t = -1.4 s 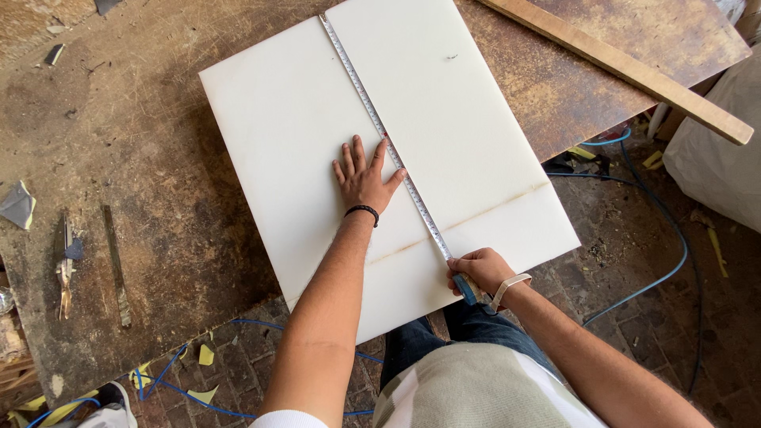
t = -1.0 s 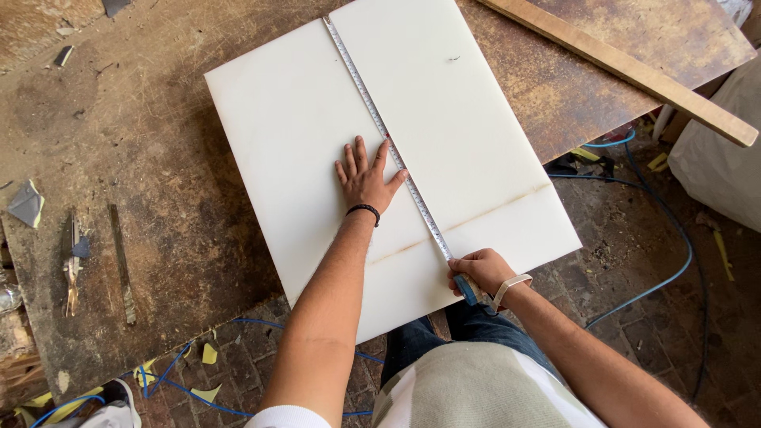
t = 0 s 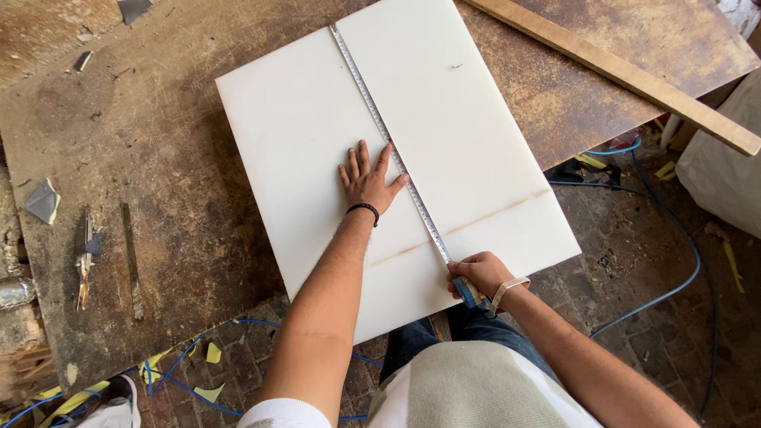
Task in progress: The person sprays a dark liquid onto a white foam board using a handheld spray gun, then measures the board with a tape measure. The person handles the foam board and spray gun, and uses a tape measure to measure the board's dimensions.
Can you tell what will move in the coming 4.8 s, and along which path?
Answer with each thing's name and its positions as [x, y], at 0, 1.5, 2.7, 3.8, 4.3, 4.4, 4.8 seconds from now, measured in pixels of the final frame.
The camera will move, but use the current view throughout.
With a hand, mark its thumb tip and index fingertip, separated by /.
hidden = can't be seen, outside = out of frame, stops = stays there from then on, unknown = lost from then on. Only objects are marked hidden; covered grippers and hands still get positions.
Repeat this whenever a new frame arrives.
blue tape measure: [466, 292] [464, 293] [427, 304] [282, 298] [282, 342] [285, 360] [295, 362]
left hand: [407, 176]/[388, 145] [405, 175]/[386, 141] [388, 173]/[376, 143] [298, 241]/[310, 214] [221, 131]/[227, 133] [208, 99]/[213, 101] [226, 69]/[228, 69]
right hand: [450, 263]/[450, 277] [448, 264]/[448, 279] [416, 273]/[407, 282] [279, 279]/[285, 285] [289, 314]/[288, 320] [293, 334]/[295, 337] [298, 338]/[309, 348]

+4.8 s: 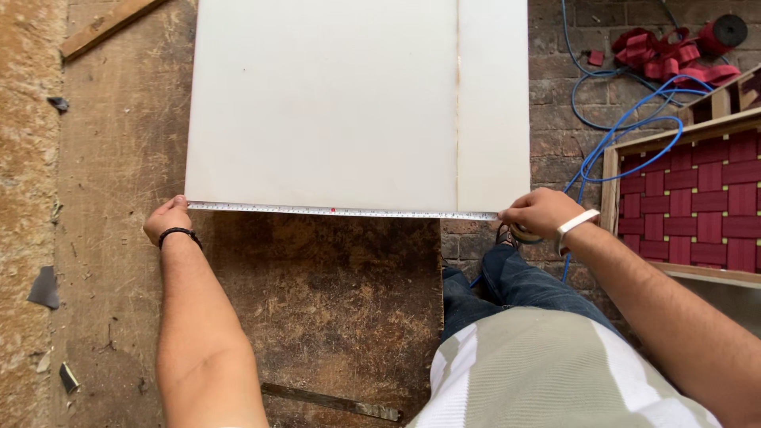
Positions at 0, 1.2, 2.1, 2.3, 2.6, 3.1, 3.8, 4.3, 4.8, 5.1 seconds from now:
blue tape measure: [524, 231] [523, 229] [343, 210] [304, 205] [258, 236] [182, 220] [193, 226] [197, 221] [349, 226] [382, 218]
left hand: [181, 195]/[181, 197] [187, 196]/[192, 195] [317, 158]/[330, 164] [296, 179]/[295, 176] [250, 208]/[262, 215] [183, 212]/[187, 224] [190, 221]/[193, 228] [195, 214]/[200, 221] [354, 214]/[357, 218] [383, 209]/[384, 215]
right hand: [503, 215]/[513, 217] [501, 213]/[510, 216] [339, 185]/[334, 198] [302, 176]/[299, 189] [258, 145]/[257, 157] [290, 188]/[288, 193] [288, 185]/[288, 192] [285, 185]/[282, 190] [439, 186]/[431, 189] [491, 169]/[482, 174]

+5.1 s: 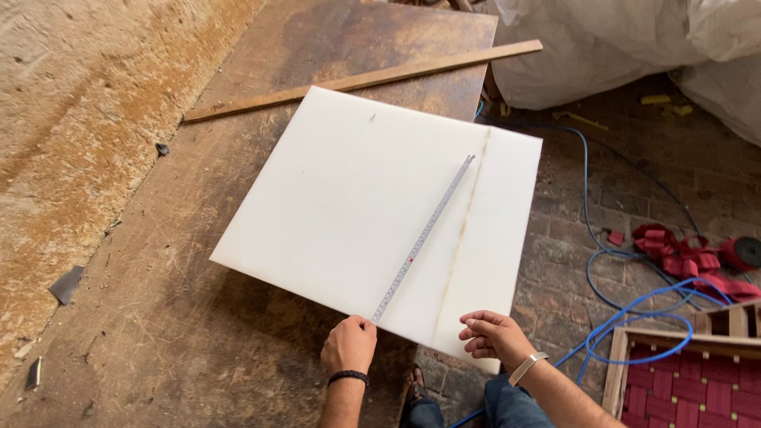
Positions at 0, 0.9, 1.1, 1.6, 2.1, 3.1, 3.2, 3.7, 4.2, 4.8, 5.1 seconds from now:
blue tape measure: [363, 329] [430, 293] [425, 294] [410, 354] [409, 361] [450, 371] [448, 375] [442, 376] [435, 353] [351, 393] [335, 420]
left hand: [366, 321]/[366, 327] [429, 284]/[425, 293] [426, 285]/[420, 293] [409, 344]/[407, 345] [407, 354]/[405, 354] [453, 365]/[448, 365] [450, 369]/[446, 369] [444, 370]/[441, 370] [438, 345]/[435, 343] [355, 385]/[343, 387] [385, 329]/[364, 322]
right hand: [472, 319]/[464, 320] [512, 264]/[501, 259] [474, 260]/[458, 243] [467, 263]/[445, 249] [465, 267]/[444, 246] [526, 291]/[514, 282] [526, 292]/[514, 284] [521, 295]/[510, 287] [516, 294]/[505, 287] [513, 268]/[517, 272] [496, 282]/[510, 307]

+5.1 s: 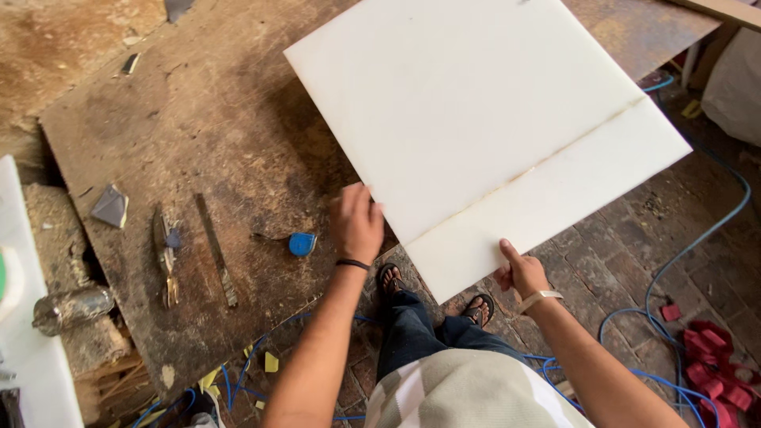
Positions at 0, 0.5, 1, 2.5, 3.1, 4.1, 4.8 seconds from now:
white foam board: [482, 109] [482, 109] [497, 114] [435, 97] stops
left hand: [380, 209]/[368, 192] [447, 229]/[434, 196] [455, 238]/[432, 200] [434, 195]/[428, 189] [471, 163]/[463, 156] [536, 129]/[516, 110] [566, 108]/[539, 78]
right hand: [504, 244]/[498, 272] [491, 229]/[491, 255] [552, 190]/[567, 190] [462, 239]/[446, 182] [485, 217]/[480, 150] [579, 179]/[574, 111] [596, 156]/[604, 85]

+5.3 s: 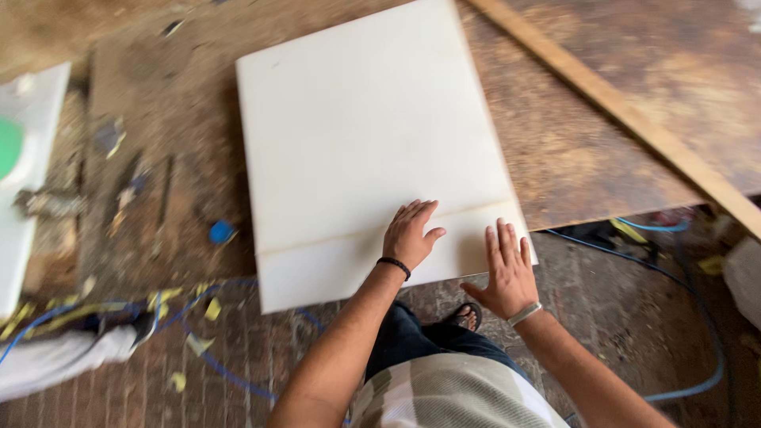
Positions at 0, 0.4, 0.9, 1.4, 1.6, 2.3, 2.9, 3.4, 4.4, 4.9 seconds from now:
white foam board: [375, 155] [375, 155] [375, 155] [375, 155] [375, 155] [375, 155] [375, 155] [375, 155] [370, 156] [359, 168]
left hand: [436, 232]/[430, 206] [279, 266]/[261, 249] [278, 252]/[283, 244] [241, 286]/[247, 245] [273, 281]/[261, 237] [276, 251]/[261, 223] [433, 247]/[431, 203] [450, 230]/[455, 189] [326, 205]/[323, 194] [266, 193]/[275, 197]
right hand: [461, 288]/[486, 225] [346, 300]/[341, 247] [283, 261]/[277, 241] [279, 287]/[287, 252] [283, 316]/[290, 265] [319, 295]/[334, 259] [447, 266]/[478, 239] [501, 219]/[511, 223] [511, 224]/[518, 230] [371, 262]/[384, 265]

